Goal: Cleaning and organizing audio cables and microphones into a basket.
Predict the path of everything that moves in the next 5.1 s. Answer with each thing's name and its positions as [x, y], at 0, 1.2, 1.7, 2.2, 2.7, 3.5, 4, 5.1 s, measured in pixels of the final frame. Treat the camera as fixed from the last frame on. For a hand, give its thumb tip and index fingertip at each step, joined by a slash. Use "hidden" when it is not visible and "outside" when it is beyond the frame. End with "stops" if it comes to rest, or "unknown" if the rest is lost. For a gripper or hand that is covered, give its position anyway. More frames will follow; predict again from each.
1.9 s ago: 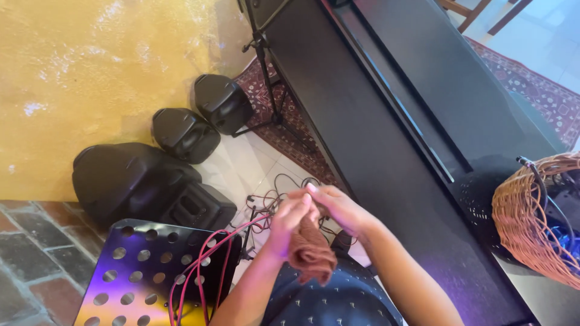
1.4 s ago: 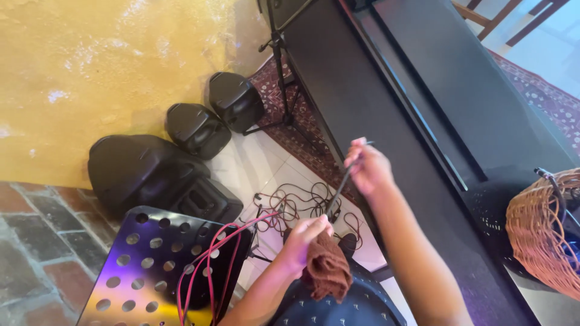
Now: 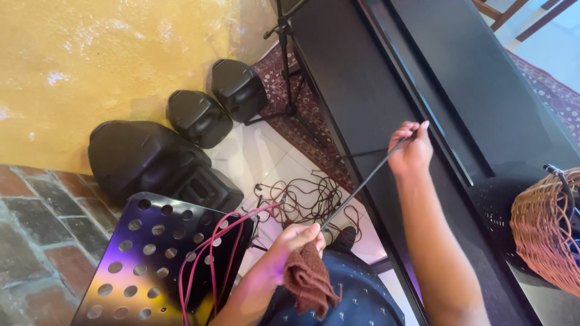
brown cleaning cloth: [308, 276] [304, 282] [328, 255] [323, 287] [257, 301] [294, 228] [308, 199] [328, 219]
long black audio cable: [349, 197] [305, 224] [325, 202] [350, 211] [336, 218] [296, 177] [293, 190] [310, 181]
left hand: [315, 223]/[316, 246] [300, 231]/[306, 251] [319, 215]/[324, 230] [326, 245]/[326, 267] [270, 279]/[264, 285] [254, 191]/[278, 192] [276, 225]/[297, 176] [308, 195]/[322, 188]
right hand: [429, 121]/[416, 125] [399, 112]/[372, 125] [327, 190]/[319, 201] [396, 131]/[395, 141] [435, 134]/[440, 140] [331, 190]/[322, 177] [320, 232]/[328, 213] [346, 258]/[350, 253]

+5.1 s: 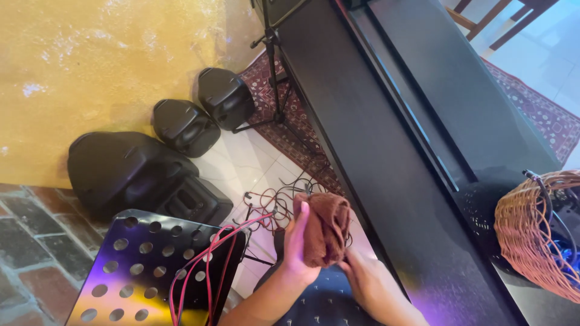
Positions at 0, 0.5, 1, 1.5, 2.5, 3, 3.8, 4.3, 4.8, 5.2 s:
brown cleaning cloth: [324, 228] [313, 223] [330, 235] [347, 217] [289, 207] [335, 232] [332, 232] [329, 234] [305, 215] [347, 233]
long black audio cable: [304, 190] [293, 185] [303, 188] [339, 238] [332, 250] [303, 177] [312, 192] [310, 193] [287, 166] [323, 186]
left hand: [303, 205]/[316, 197] [290, 201]/[309, 192] [304, 218]/[319, 201] [327, 210]/[336, 193] [269, 170]/[285, 180] [314, 194]/[327, 199] [323, 199]/[327, 205] [321, 199]/[324, 205] [295, 177]/[301, 178] [343, 209]/[342, 208]
right hand: [342, 266]/[346, 261] [378, 290]/[379, 284] [381, 295]/[382, 286] [345, 264]/[339, 237] [374, 302]/[381, 310] [377, 285]/[377, 292] [344, 271]/[342, 261] [356, 273]/[368, 283] [359, 275]/[366, 284] [342, 260]/[343, 245]

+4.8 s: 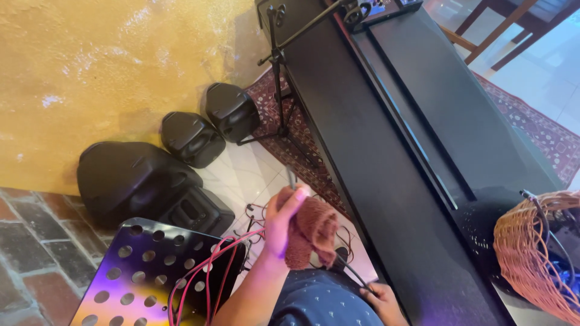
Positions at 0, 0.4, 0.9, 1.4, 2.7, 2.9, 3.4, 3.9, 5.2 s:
brown cleaning cloth: [310, 229] [351, 249] [347, 257] [340, 260] [353, 283] [355, 272] [327, 253] [302, 249] [336, 260]
long black audio cable: [292, 179] [327, 199] [329, 207] [324, 209] [326, 221] [329, 220] [300, 200] [279, 191] [316, 203]
left hand: [301, 191]/[307, 193] [347, 224]/[347, 224] [343, 224]/[344, 228] [335, 224]/[337, 230] [347, 259]/[344, 250] [351, 249]/[347, 242] [314, 223]/[315, 216] [287, 214]/[296, 209] [329, 227]/[330, 227]
right hand: [362, 291]/[369, 301] [345, 275]/[346, 260] [337, 281]/[336, 260] [354, 283]/[373, 286] [350, 274]/[349, 262] [353, 290]/[350, 255] [341, 264]/[347, 256] [345, 261]/[361, 267] [326, 291]/[331, 256]

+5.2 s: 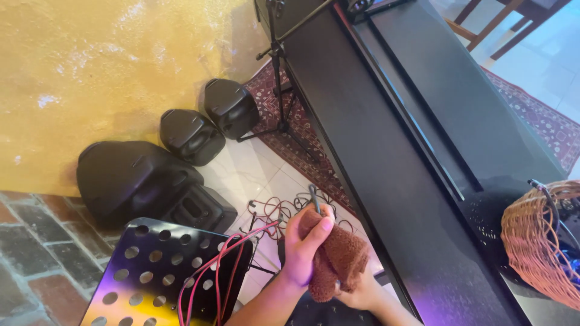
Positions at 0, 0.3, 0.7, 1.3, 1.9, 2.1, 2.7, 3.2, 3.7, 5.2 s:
brown cleaning cloth: [336, 254] [330, 253] [334, 254] [338, 261] [315, 262] [333, 260] [333, 261] [329, 253] [324, 251] [342, 259]
long black audio cable: [314, 197] [314, 200] [320, 203] [322, 204] [302, 199] [313, 205] [315, 211] [313, 207] [307, 198] [325, 208]
left hand: [328, 222]/[330, 221] [323, 218]/[324, 218] [329, 220]/[331, 223] [336, 230]/[334, 227] [304, 230]/[310, 212] [324, 233]/[322, 229] [325, 224]/[327, 229] [324, 217]/[324, 221] [319, 215]/[319, 218] [340, 231]/[338, 229]
right hand: [327, 285]/[331, 250] [331, 273]/[333, 247] [344, 280]/[340, 270] [350, 282]/[345, 277] [349, 268]/[349, 251] [353, 276]/[335, 243] [333, 276]/[328, 252] [344, 272]/[358, 274] [352, 278]/[366, 281] [330, 254]/[332, 242]

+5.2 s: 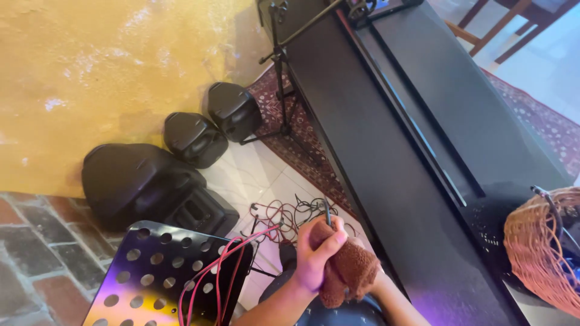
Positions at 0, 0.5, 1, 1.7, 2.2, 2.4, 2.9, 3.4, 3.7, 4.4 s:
brown cleaning cloth: [344, 264] [338, 262] [333, 262] [328, 272] [325, 273] [322, 275] [317, 290] [341, 268] [335, 263] [331, 264]
long black audio cable: [327, 212] [325, 213] [321, 212] [319, 216] [315, 217] [315, 215] [314, 232] [319, 219] [320, 212] [312, 212]
left hand: [343, 236]/[340, 233] [336, 232]/[334, 232] [333, 232]/[332, 231] [328, 245]/[328, 243] [325, 247]/[325, 245] [323, 246]/[324, 245] [318, 267]/[320, 261] [341, 247]/[337, 241] [335, 239]/[334, 232] [329, 237]/[329, 233]
right hand: [332, 258]/[334, 246] [334, 270]/[332, 257] [344, 275]/[341, 263] [348, 275]/[364, 279] [361, 276]/[369, 279] [363, 278]/[367, 281] [364, 282]/[371, 283] [344, 278]/[339, 245] [337, 272]/[344, 257] [346, 274]/[353, 277]

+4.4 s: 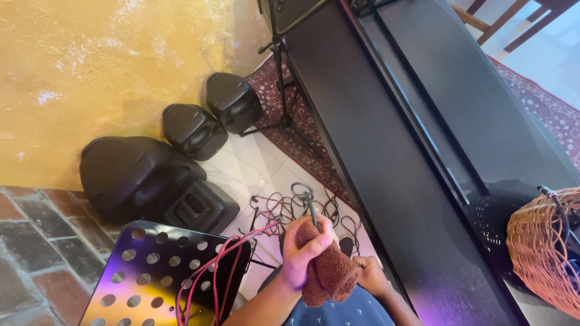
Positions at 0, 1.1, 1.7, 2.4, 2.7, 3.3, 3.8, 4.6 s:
brown cleaning cloth: [329, 265] [311, 262] [315, 267] [338, 275] [340, 265] [330, 257] [326, 256] [310, 251]
long black audio cable: [312, 208] [293, 204] [299, 204] [321, 215] [324, 210] [316, 207] [311, 202] [297, 194]
left hand: [327, 238]/[328, 234] [308, 234]/[310, 229] [318, 241]/[318, 232] [345, 250]/[341, 245] [342, 235]/[339, 234] [328, 220]/[330, 225] [325, 218]/[326, 220] [307, 212]/[312, 212]
right hand: [346, 270]/[353, 273] [368, 277]/[373, 281] [368, 275]/[372, 279] [331, 288]/[330, 257] [330, 274]/[329, 255] [339, 267]/[345, 250] [361, 271]/[369, 272] [392, 308]/[399, 311]

